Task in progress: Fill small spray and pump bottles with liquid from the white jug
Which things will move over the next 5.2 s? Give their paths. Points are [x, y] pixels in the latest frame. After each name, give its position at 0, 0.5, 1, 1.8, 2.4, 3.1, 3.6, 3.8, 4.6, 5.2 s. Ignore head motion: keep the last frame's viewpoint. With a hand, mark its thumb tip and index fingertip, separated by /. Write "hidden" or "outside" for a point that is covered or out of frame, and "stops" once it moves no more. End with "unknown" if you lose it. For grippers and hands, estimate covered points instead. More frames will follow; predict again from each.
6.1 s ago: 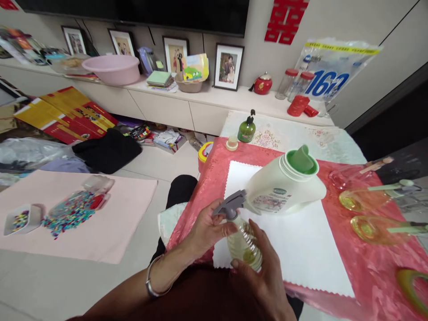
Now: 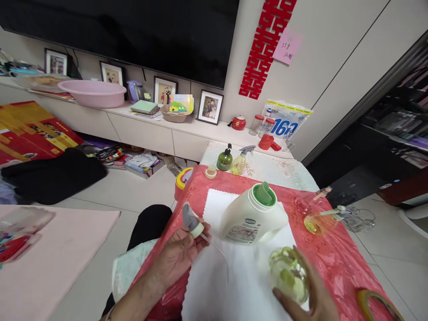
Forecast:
smooth yellow spray bottle: [290, 275] [308, 210] [296, 195] [293, 191] [293, 187] [292, 184] [294, 187] [299, 198] [251, 287] [235, 286]
grey trigger spray head: [192, 220] [202, 236] [203, 239] [204, 240] [204, 240] [203, 240] [203, 237] [201, 235] [191, 217] [215, 237]
left hand: [193, 235]/[200, 223] [202, 251]/[210, 242] [203, 252]/[212, 245] [202, 254]/[211, 246] [203, 258]/[212, 246] [202, 256]/[211, 246] [202, 253]/[211, 243] [203, 248]/[211, 243] [197, 224]/[199, 220] [222, 258]/[223, 243]
right hand: [281, 281]/[294, 251] [302, 215]/[314, 186] [307, 205]/[303, 177] [312, 196]/[295, 176] [309, 192]/[292, 174] [310, 186]/[289, 174] [313, 191]/[292, 177] [308, 201]/[307, 178] [247, 299]/[253, 259] [227, 297]/[240, 254]

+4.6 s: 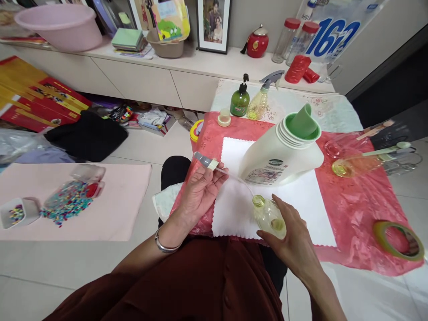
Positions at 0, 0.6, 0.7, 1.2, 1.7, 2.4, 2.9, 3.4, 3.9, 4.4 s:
smooth yellow spray bottle: [270, 217] [254, 216] [253, 216] [253, 216] [249, 219] [250, 218] [246, 217] [243, 217] [239, 222] [239, 222]
grey trigger spray head: [206, 161] [233, 179] [234, 179] [232, 171] [236, 175] [235, 181] stops
left hand: [213, 167]/[214, 165] [242, 196]/[242, 184] [242, 196]/[243, 186] [239, 187]/[239, 179] [245, 193]/[243, 186] [244, 200]/[244, 191] [243, 195]/[236, 186] [241, 195]/[240, 187] [238, 199]/[240, 189] [240, 201]/[236, 188]
right hand: [265, 224]/[273, 197] [247, 223]/[259, 193] [247, 223]/[258, 194] [246, 225]/[258, 195] [243, 228]/[255, 196] [241, 226]/[255, 195] [238, 224]/[251, 195] [236, 225]/[248, 193] [240, 234]/[242, 195] [240, 235]/[241, 197]

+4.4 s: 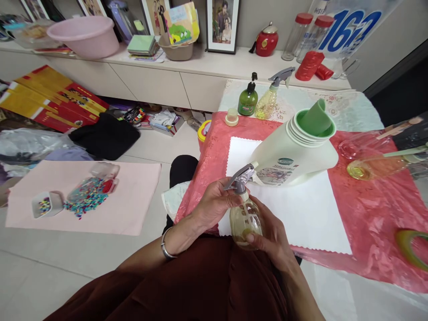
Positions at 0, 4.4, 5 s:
smooth yellow spray bottle: [245, 222] [251, 117] [251, 117]
grey trigger spray head: [240, 179] [257, 88] [257, 88]
grey trigger spray head: [419, 152] [282, 202] [242, 177]
left hand: [247, 200]/[244, 187] [266, 213]/[272, 171] [254, 203]/[251, 179]

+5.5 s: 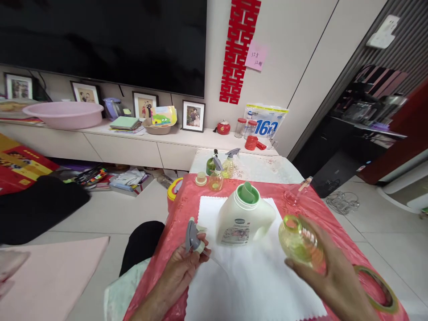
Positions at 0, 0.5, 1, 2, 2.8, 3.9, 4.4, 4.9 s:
ribbed yellow spray bottle: [300, 243] [281, 195] [275, 189] [281, 176] [302, 248] [233, 283] [234, 290] [233, 294]
grey trigger spray head: [193, 237] [195, 243] [195, 244] [196, 244] [183, 230] [202, 248] [206, 248] [206, 245]
left hand: [198, 252]/[202, 237] [196, 258]/[203, 244] [197, 259]/[204, 244] [197, 259]/[204, 246] [189, 237]/[192, 232] [212, 268]/[214, 252] [215, 272]/[218, 258] [212, 268]/[217, 257]
right hand: [289, 254]/[299, 221] [296, 204]/[287, 178] [298, 189]/[278, 172] [289, 178]/[267, 171] [296, 258]/[295, 217] [232, 299]/[236, 257] [231, 305]/[236, 261] [231, 312]/[236, 266]

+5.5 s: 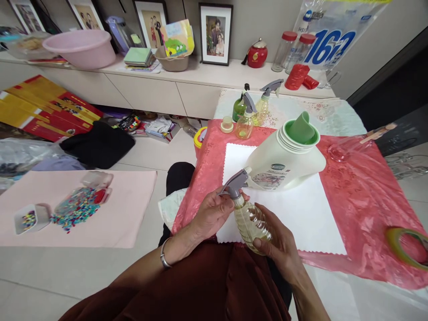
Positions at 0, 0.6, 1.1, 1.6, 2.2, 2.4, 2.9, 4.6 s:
ribbed yellow spray bottle: [253, 226] [254, 235] [254, 236] [253, 239] [252, 242] [252, 237] [252, 234] hidden
grey trigger spray head: [235, 185] [239, 188] [236, 191] [233, 190] [238, 187] [240, 186] [244, 187] hidden
left hand: [235, 204]/[239, 195] [237, 208]/[243, 200] [244, 207]/[248, 197] [241, 205]/[249, 203] [244, 207]/[255, 202] [245, 204]/[250, 196] [253, 211]/[252, 199] unknown
right hand: [254, 238]/[255, 206] [263, 242]/[251, 211] [265, 244]/[252, 211] [268, 246]/[250, 215] [266, 249]/[249, 216] [265, 247]/[251, 214] [261, 248]/[251, 210] unknown

